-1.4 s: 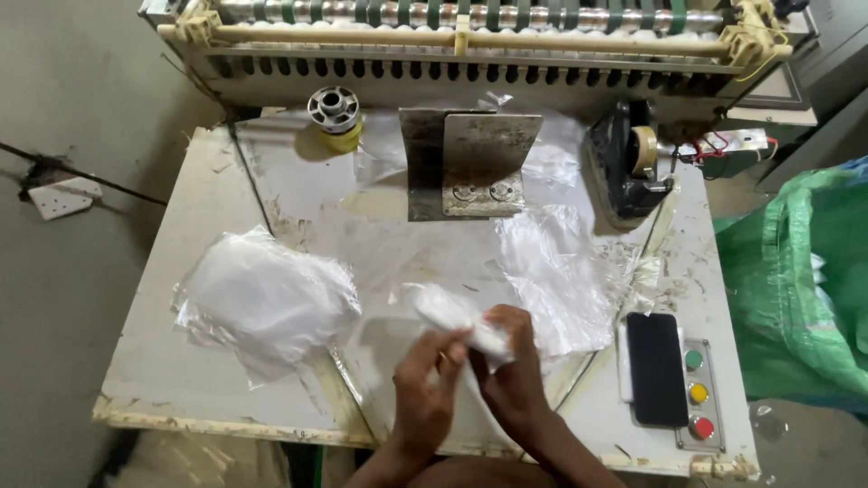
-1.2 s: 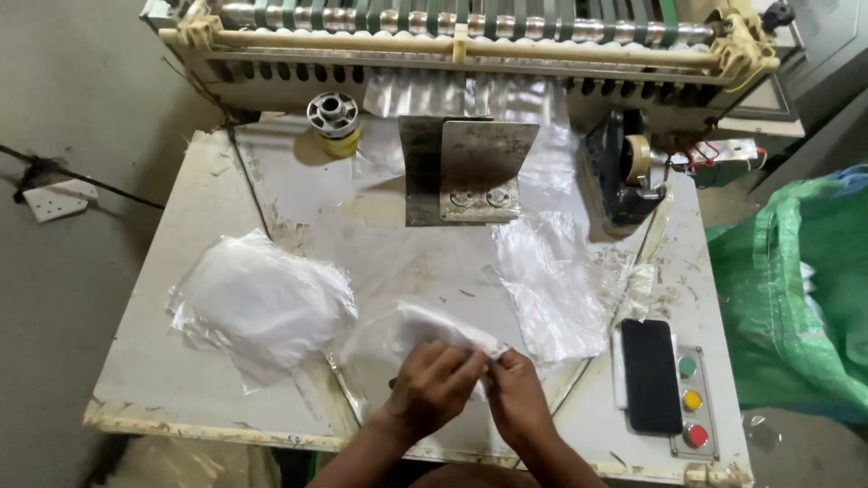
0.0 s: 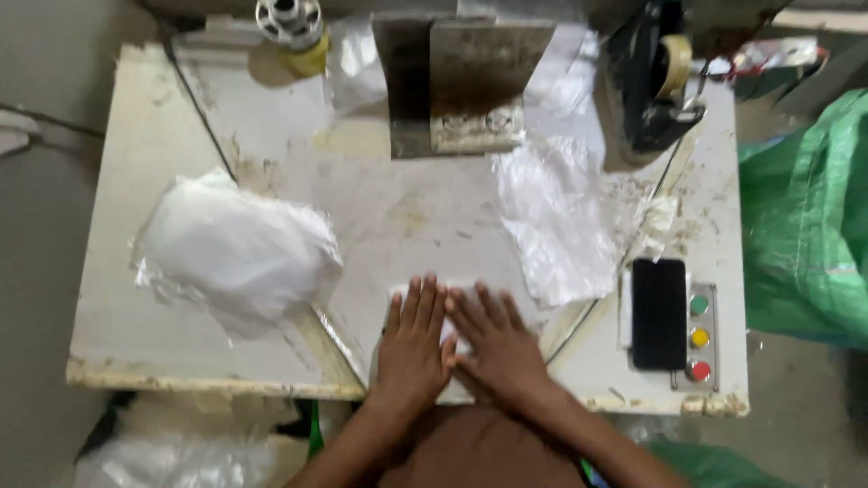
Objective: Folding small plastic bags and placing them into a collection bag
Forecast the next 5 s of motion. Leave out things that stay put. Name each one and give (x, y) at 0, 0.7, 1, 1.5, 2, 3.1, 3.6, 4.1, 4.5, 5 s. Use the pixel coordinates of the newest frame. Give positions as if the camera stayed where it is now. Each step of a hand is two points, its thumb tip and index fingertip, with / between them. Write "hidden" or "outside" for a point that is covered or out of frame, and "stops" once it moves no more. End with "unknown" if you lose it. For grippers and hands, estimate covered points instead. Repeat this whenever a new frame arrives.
folded bundle of clear plastic bags: (448, 332) (464, 360) (488, 391) (493, 394) (478, 309) (543, 334) (520, 354) stops
stack of clear plastic bags: (553, 221) (553, 221) (553, 221) (553, 221) (553, 221) (553, 221) (550, 225) (560, 225) (519, 211) (460, 408)
left hand: (454, 341)/(444, 290) (457, 343)/(448, 321) (456, 355)/(456, 352) (468, 351)/(468, 318) (431, 321)/(459, 297) (514, 347)/(530, 336) (509, 248)/(488, 232) (509, 230)/(522, 221) (516, 292)/(486, 228) (428, 446)/(442, 426)
right hand: (448, 360)/(451, 303) (471, 334)/(464, 308) (489, 346)/(472, 354) (479, 343)/(474, 333) (718, 78)/(728, 91) (528, 350)/(545, 344) (562, 223)/(608, 192) (571, 218)/(568, 222) (520, 297)/(522, 260) (511, 423)/(514, 421)

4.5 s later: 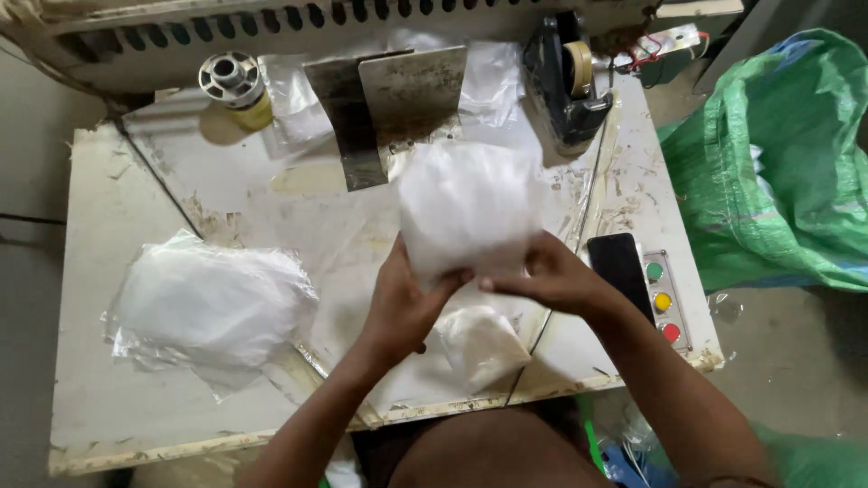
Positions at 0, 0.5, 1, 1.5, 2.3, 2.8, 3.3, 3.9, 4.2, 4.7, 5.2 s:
stack of clear plastic bags: (468, 210) (454, 408) (444, 440) (455, 337) (458, 343) (397, 394) (459, 317) (425, 327) (424, 339) (426, 347) (438, 343)
single clear plastic bag: hidden hidden hidden hidden (214, 305) (376, 343) (409, 299) hidden hidden hidden hidden
left hand: (475, 282)/(438, 229) (427, 452)/(440, 431) (399, 460)/(403, 420) (422, 354)/(390, 312) (292, 334)/(281, 331) (383, 362)/(397, 353) (405, 360)/(407, 317) (476, 372)/(492, 353) (440, 348)/(410, 302) (435, 350)/(416, 305) (430, 344)/(399, 307)
right hand: (481, 287)/(477, 253) (500, 411)/(503, 408) (467, 408)/(434, 416) (463, 339)/(458, 329) (472, 350)/(455, 331) (413, 382)/(393, 359) (454, 323)/(440, 305) (453, 333)/(460, 337) (450, 323)/(437, 331) (422, 383)/(413, 322) (446, 330)/(441, 290)

